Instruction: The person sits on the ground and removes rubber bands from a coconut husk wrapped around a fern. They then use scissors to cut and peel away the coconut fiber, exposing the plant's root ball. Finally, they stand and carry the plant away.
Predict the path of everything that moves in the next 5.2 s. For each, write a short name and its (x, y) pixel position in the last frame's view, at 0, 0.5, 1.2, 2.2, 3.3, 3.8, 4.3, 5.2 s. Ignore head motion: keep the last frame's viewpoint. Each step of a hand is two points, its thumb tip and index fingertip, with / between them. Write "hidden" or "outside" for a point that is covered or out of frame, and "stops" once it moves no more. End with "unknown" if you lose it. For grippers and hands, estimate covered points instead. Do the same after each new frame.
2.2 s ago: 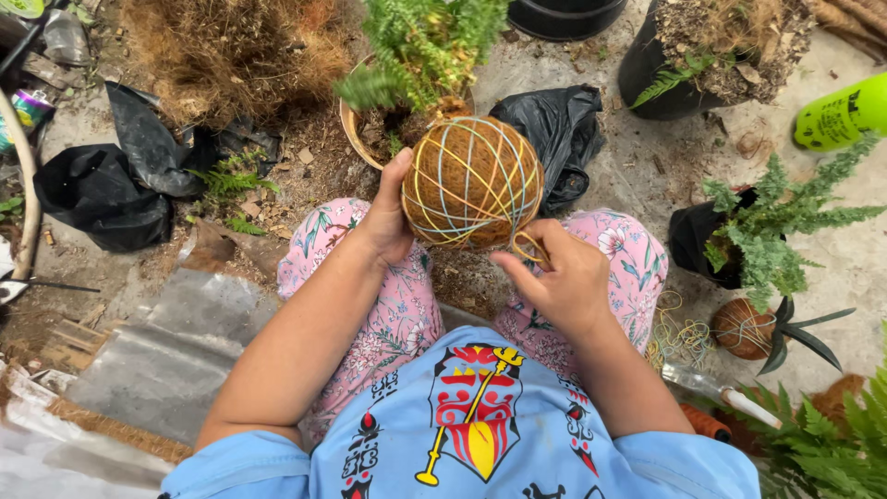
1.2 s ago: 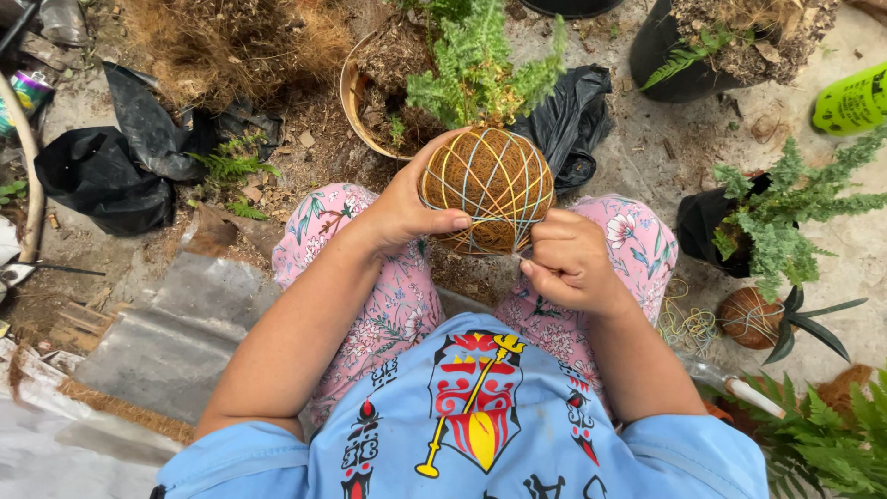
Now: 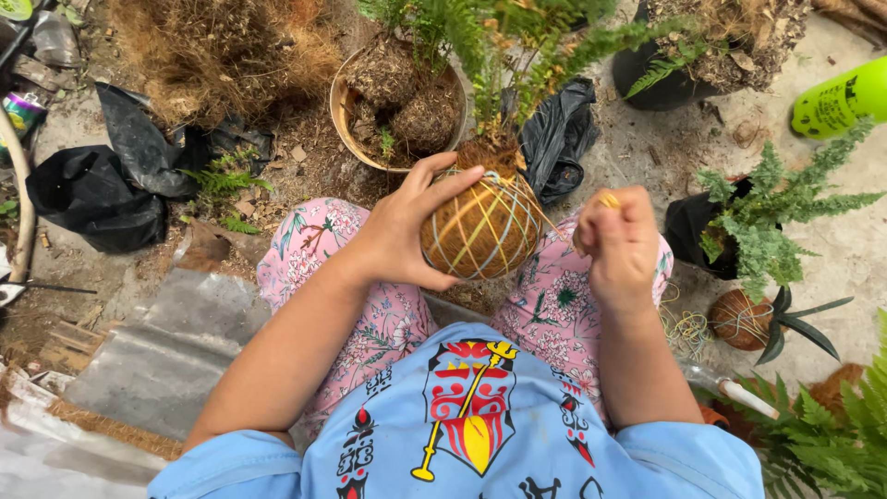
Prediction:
fern in a coconut fiber ball: (481, 215) (484, 182) (492, 207) (445, 185) (450, 188) (441, 183) (447, 194) (445, 177)
yellow and blue string: (488, 225) (483, 198) (498, 217) (453, 196) (456, 201) (449, 194) (453, 204) (446, 191)
left hand: (451, 284)/(474, 172) (482, 251)/(451, 125) (467, 202)/(473, 154) (377, 130)/(430, 132) (435, 160)/(419, 137) (375, 127)/(414, 135) (383, 139)/(425, 142) (414, 149)/(395, 128)
right hand: (602, 215)/(598, 215) (496, 320)/(501, 312) (556, 301)/(563, 306) (525, 229)/(520, 243) (511, 320)/(503, 282) (546, 250)/(549, 229) (503, 243)/(504, 258) (465, 317)/(491, 314)

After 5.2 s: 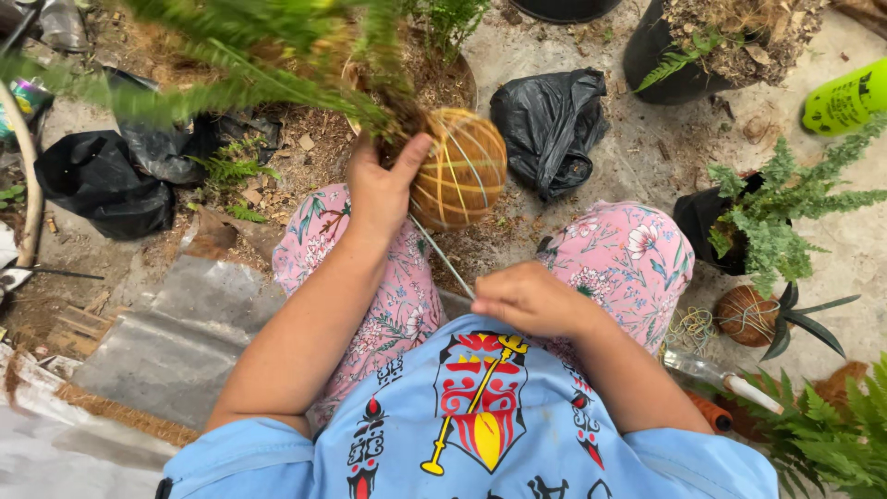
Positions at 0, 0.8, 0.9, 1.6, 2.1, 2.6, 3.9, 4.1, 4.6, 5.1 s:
fern in a coconut fiber ball: (456, 166) (457, 179) (458, 176) (472, 202) (475, 206) (479, 170) (457, 170) (451, 157) (442, 188) (463, 187)
yellow and blue string: (456, 180) (461, 190) (464, 188) (478, 210) (481, 215) (478, 193) (464, 188) (451, 183) (451, 211) (472, 212)
left hand: (426, 137)/(407, 116) (387, 120)/(429, 131) (390, 119)/(424, 130) (428, 146)/(431, 155) (451, 159)/(461, 145) (449, 143)/(439, 129) (415, 130)/(409, 119) (390, 117)/(399, 111) (366, 125)/(431, 136) (437, 156)/(420, 138)
right hand: (473, 307)/(499, 305) (508, 240)/(515, 253) (534, 229)/(531, 246) (531, 222)/(536, 236) (533, 234)/(535, 227) (547, 291)/(538, 299) (584, 263)/(571, 267) (499, 284)/(496, 288) (490, 248)/(514, 185) (482, 284)/(537, 177)

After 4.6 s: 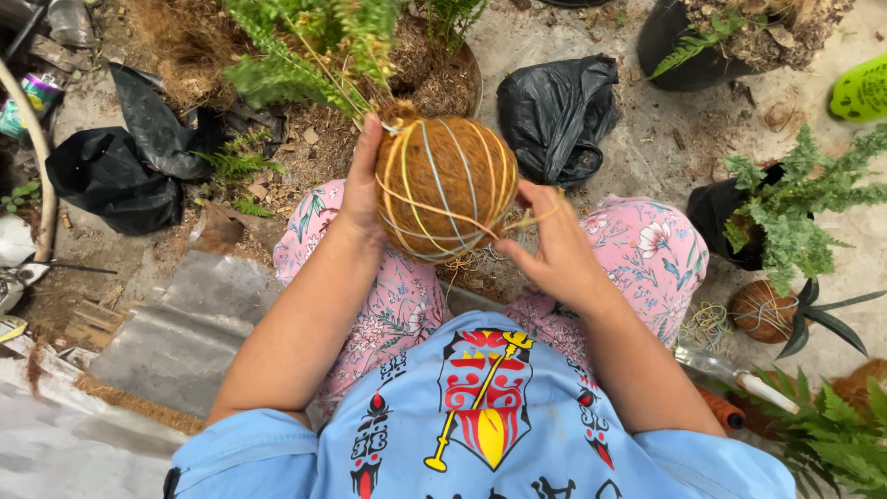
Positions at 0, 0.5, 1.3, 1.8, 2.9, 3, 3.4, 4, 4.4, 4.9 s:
fern in a coconut fiber ball: (445, 183) (467, 182) (483, 225) (444, 138) (469, 172) (452, 145) (421, 153) (468, 206) (419, 144) (459, 191)
yellow and blue string: (455, 207) (475, 209) (493, 232) (458, 174) (480, 213) (472, 224) (477, 204) (490, 215) (483, 231) (482, 224)
left hand: (367, 120)/(434, 130) (439, 151)/(422, 132) (479, 194)/(479, 176) (382, 114)/(404, 104) (443, 145)/(443, 134) (400, 115)/(424, 112) (330, 102)/(419, 102) (442, 167)/(449, 155) (331, 106)/(398, 99) (393, 135)/(444, 145)
right hand: (494, 245)/(520, 180) (485, 282)/(543, 173) (539, 211)/(532, 183) (701, 172)/(687, 177) (597, 219)/(573, 238) (569, 260)/(561, 279) (689, 171)/(659, 162) (549, 203)/(544, 213) (704, 298)/(679, 296) (530, 244)/(535, 203)

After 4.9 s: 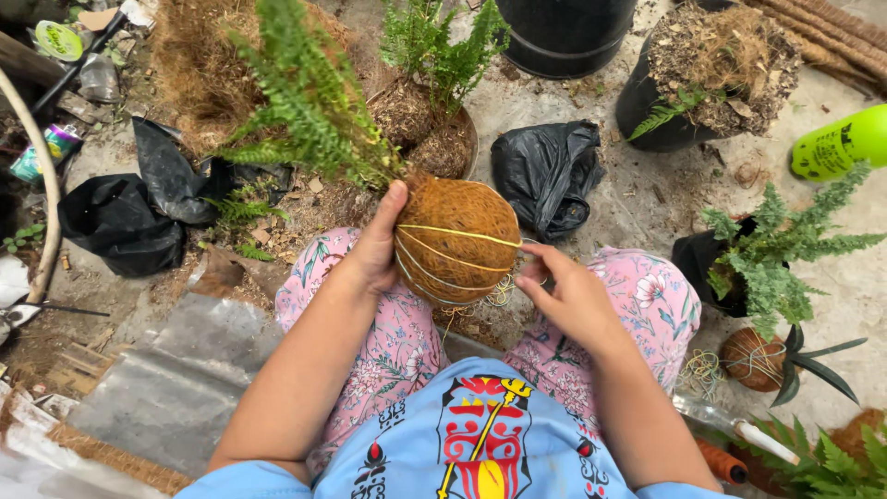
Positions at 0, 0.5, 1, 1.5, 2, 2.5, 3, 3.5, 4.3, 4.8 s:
fern in a coconut fiber ball: (456, 237) (460, 209) (432, 216) (460, 237) (469, 227) (472, 217) (433, 207) (477, 229) (485, 252) (441, 198)
yellow and blue string: (478, 269) (486, 270) (485, 267) (495, 284) (485, 292) (475, 293) (481, 276) (484, 290) (494, 268) (487, 272)
left hand: (396, 184)/(442, 194) (416, 180)/(438, 184) (351, 164)/(430, 170) (400, 181)/(452, 194) (428, 189)/(443, 189) (433, 184)/(446, 183) (351, 162)/(429, 163) (418, 212)/(443, 181) (453, 221)/(470, 207) (378, 169)/(418, 168)
right hand: (524, 288)/(528, 249) (576, 318)/(568, 317) (532, 281)/(549, 271) (529, 271)/(556, 277) (520, 310)/(530, 307) (512, 330)/(523, 328) (518, 288)/(530, 263) (518, 276)/(531, 267) (569, 246)/(565, 247) (559, 254)/(563, 256)

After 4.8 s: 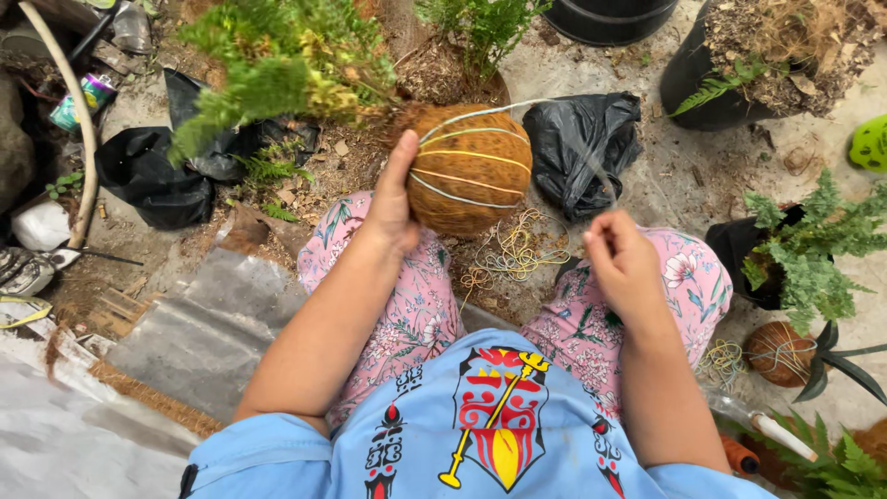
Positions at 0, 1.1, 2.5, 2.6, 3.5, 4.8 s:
fern in a coconut fiber ball: (468, 168) (485, 241) (473, 172) (460, 166) (490, 196) (484, 199)
yellow and blue string: (510, 247) (519, 250) (512, 252) (511, 247) (506, 273) (503, 274)
left hand: (407, 133)/(447, 135) (478, 212)/(484, 183) (414, 134)/(453, 133) (387, 127)/(447, 129) (450, 158)/(465, 151) (426, 144)/(481, 162)
right hand: (586, 233)/(591, 235) (573, 247)/(577, 246) (507, 326)/(508, 322) (511, 292)/(516, 286) (550, 282)/(564, 283) (530, 255)/(543, 248)

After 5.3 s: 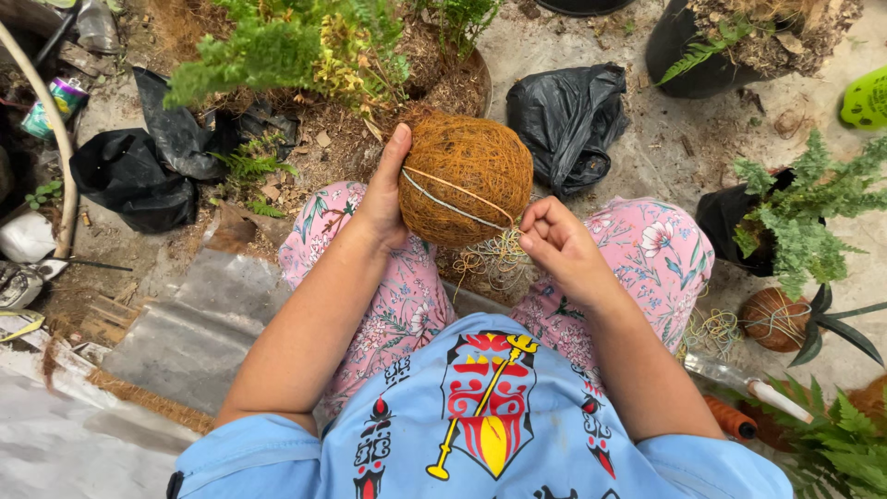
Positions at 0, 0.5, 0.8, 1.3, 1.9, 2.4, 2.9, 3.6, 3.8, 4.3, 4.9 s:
fern in a coconut fiber ball: (464, 179) (468, 215) (478, 181) (427, 126) (465, 155) (412, 143) (334, 146) (360, 170) (363, 169) (385, 164) (398, 146)
yellow and blue string: (496, 258) (478, 267) (499, 251) (497, 229) (489, 247) (507, 229) (506, 249) (496, 255) (492, 260) (499, 243) (719, 188)
left hand: (397, 128)/(453, 139) (457, 204)/(430, 169) (455, 160)/(439, 133) (350, 94)/(413, 90) (388, 114)/(459, 116) (323, 121)/(393, 103) (246, 152)/(313, 113) (269, 150)/(340, 128) (271, 143)/(345, 124) (295, 133)/(367, 121) (320, 115)/(386, 99)
right hand: (519, 240)/(523, 232) (518, 268)/(518, 260) (541, 325)/(560, 324) (678, 345)/(672, 336) (477, 250)/(506, 224) (606, 194)/(596, 211) (546, 287)/(546, 283) (515, 272)/(510, 262) (501, 278)/(492, 269) (488, 270)/(485, 265) (735, 206)/(737, 185)

